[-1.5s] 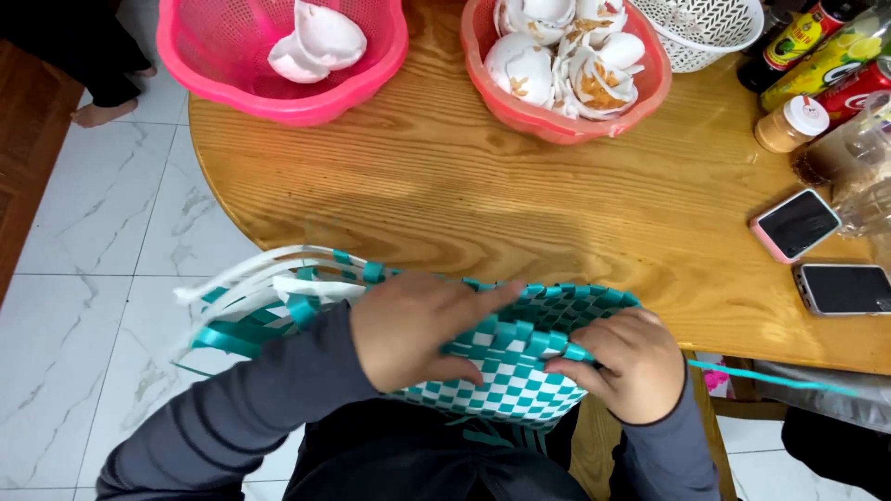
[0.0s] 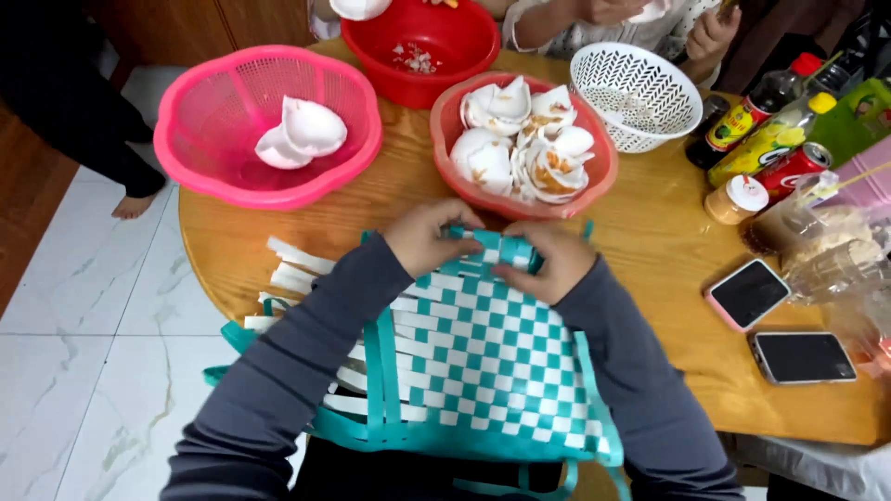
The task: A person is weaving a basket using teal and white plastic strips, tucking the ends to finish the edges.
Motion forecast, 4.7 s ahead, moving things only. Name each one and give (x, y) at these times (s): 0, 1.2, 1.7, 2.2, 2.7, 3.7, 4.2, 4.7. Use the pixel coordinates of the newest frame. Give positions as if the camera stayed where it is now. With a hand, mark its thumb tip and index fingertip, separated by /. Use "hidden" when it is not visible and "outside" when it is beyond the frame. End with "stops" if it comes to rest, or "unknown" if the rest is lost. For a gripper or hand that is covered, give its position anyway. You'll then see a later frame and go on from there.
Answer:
teal and white woven basket: (459, 355) (435, 378) (435, 378) (432, 380) stops
left hand: (482, 247)/(480, 229) (460, 295)/(458, 274) (463, 285)/(463, 270) (457, 271)/(455, 273) (426, 309)/(425, 290) (416, 326)/(422, 309) (421, 324)/(417, 320) (427, 320)/(424, 299)
right hand: (490, 274)/(498, 233) (465, 309)/(469, 271) (466, 311)/(471, 272) (457, 324)/(464, 273) (457, 321)/(458, 281) (459, 330)/(453, 316) (455, 328)/(454, 329) (468, 326)/(463, 305)

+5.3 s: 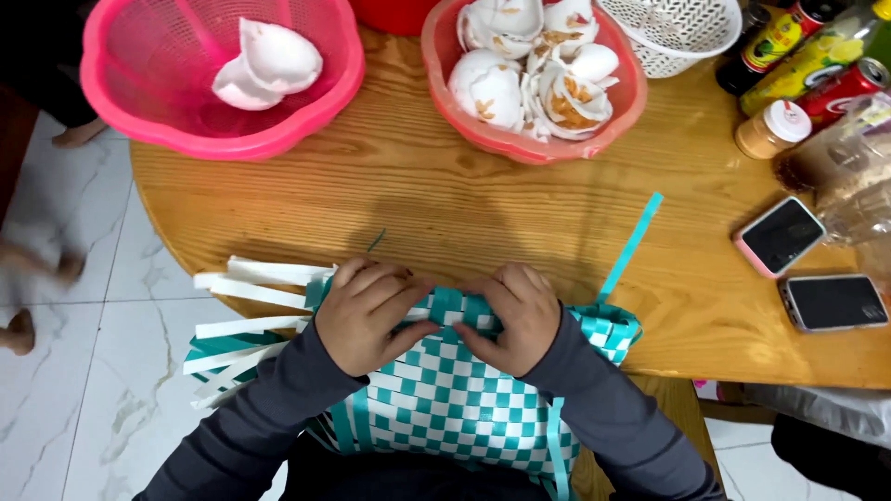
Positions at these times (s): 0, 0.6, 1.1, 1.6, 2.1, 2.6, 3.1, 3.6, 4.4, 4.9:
teal and white woven basket: (432, 376) (424, 382) (436, 380) (430, 381) (421, 382) (415, 390) (424, 386) (425, 392) (414, 380) (411, 382)
left hand: (440, 320)/(432, 288) (414, 304)/(411, 294) (403, 298)/(401, 305) (379, 321)/(383, 300) (358, 325)/(353, 303) (332, 347)/(304, 333) (305, 366)/(214, 300) (374, 306)/(377, 287) (405, 317)/(411, 291) (402, 308)/(393, 285)
right hand: (455, 324)/(460, 289) (454, 340)/(461, 294) (531, 335)/(528, 310) (467, 387)/(480, 319) (474, 379)/(491, 322) (477, 377)/(494, 324) (475, 375)/(489, 324) (466, 359)/(476, 285) (422, 331)/(433, 287) (405, 321)/(411, 275)

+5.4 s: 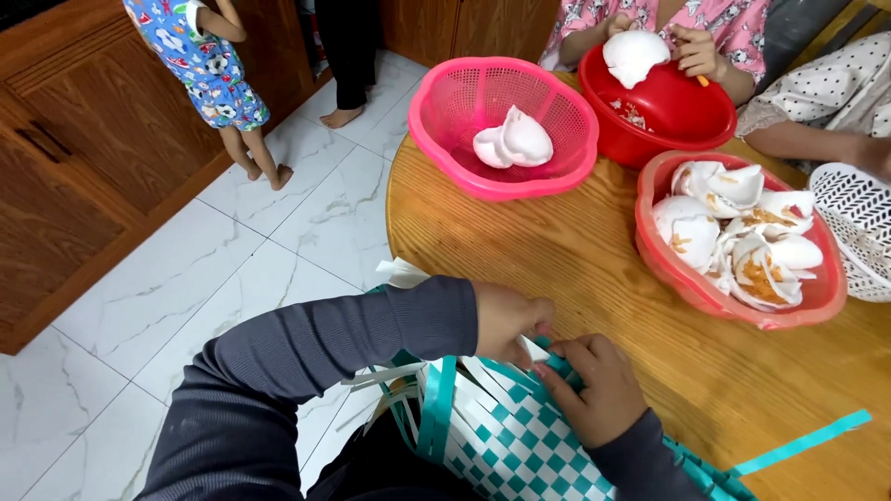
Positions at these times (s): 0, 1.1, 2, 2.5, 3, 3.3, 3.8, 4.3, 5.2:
teal and white woven basket: (518, 424) (511, 429) (511, 433) (507, 432) (502, 433) (500, 436) (500, 435) stops
left hand: (530, 366)/(538, 331) (532, 368)/(511, 344) (549, 359)/(532, 355) (530, 365)/(511, 358) (520, 370)/(515, 384) (527, 371)/(509, 387) (529, 398)/(497, 366) (522, 432)/(509, 423) (513, 412)/(520, 390)
right hand: (539, 368)/(547, 350) (539, 376)/(542, 362) (540, 384)/(533, 369) (540, 386)/(537, 381) (533, 393)/(536, 395) (531, 402)/(542, 402) (534, 395)/(559, 409) (537, 389)/(543, 393) (509, 425)/(535, 386)

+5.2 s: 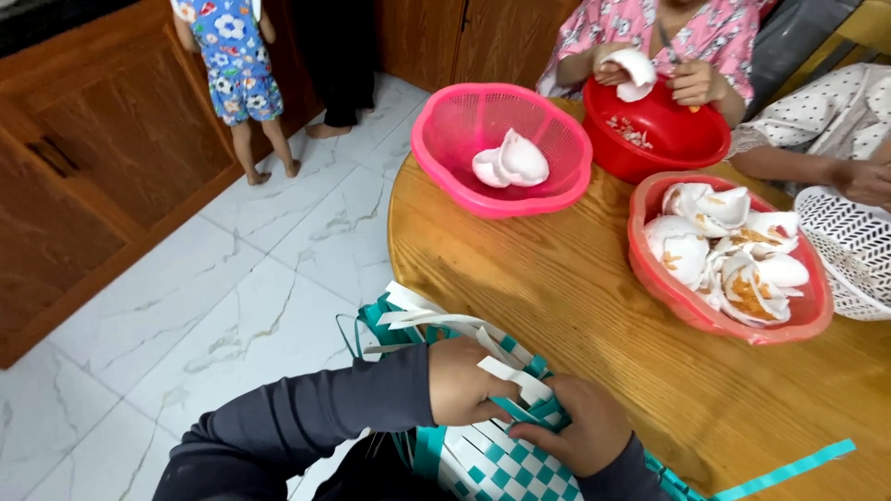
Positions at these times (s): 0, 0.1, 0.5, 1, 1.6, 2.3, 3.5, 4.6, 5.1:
teal and white woven basket: (504, 437) (505, 435) (497, 438) (500, 446) (513, 434) (544, 448) (533, 451) (486, 458) (488, 468)
left hand: (512, 418)/(519, 397) (512, 414)/(516, 398) (510, 416)/(503, 395) (501, 414)/(500, 393) (441, 305)/(447, 291) (523, 451)/(528, 430) (546, 418)/(556, 404) (533, 464)/(538, 443) (525, 464)/(549, 450)
right hand: (508, 433)/(534, 394) (506, 426)/(531, 388) (494, 415)/(545, 366) (498, 412)/(540, 377) (512, 401)/(547, 367) (610, 406)/(606, 374) (588, 457)/(594, 425) (545, 461)/(550, 447) (552, 485)/(571, 443)

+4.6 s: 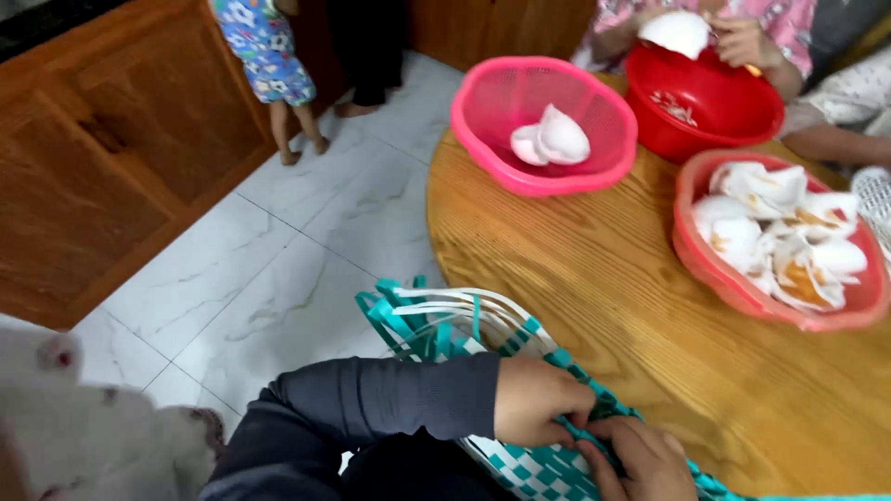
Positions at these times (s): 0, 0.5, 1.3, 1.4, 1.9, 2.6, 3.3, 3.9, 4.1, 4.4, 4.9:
teal and white woven basket: (522, 438) (524, 448) (533, 422) (534, 425) (538, 419) (545, 419) (559, 420) (546, 402) (551, 401) (545, 407) (544, 410)
left hand: (571, 446)/(574, 426) (564, 445)/(587, 433) (581, 407)/(582, 406) (582, 411)/(591, 401) (579, 422)/(593, 402) (584, 428)/(597, 411) (588, 442)/(621, 405) (571, 365)/(587, 353) (570, 365)/(586, 356) (566, 367)/(579, 356) (574, 370)/(576, 357)
right hand: (580, 444)/(585, 431) (585, 468)/(604, 428) (583, 422)/(589, 410) (579, 435)/(600, 406) (581, 439)/(605, 430) (622, 467)/(630, 441) (622, 458)/(629, 423) (581, 405)/(595, 385) (594, 412)/(611, 399) (589, 414)/(605, 399) (589, 402)/(604, 386)

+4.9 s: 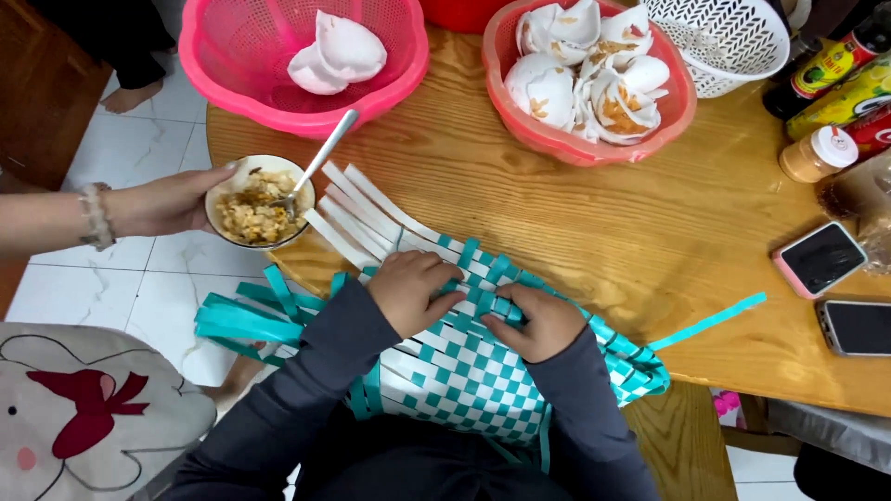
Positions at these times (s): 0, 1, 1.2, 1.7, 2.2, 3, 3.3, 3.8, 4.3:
left hand: (461, 296)/(459, 280) (448, 279)/(452, 279) (449, 278)/(452, 278) (451, 276)/(453, 276) (450, 277)/(452, 276) (446, 288)/(448, 286) stops

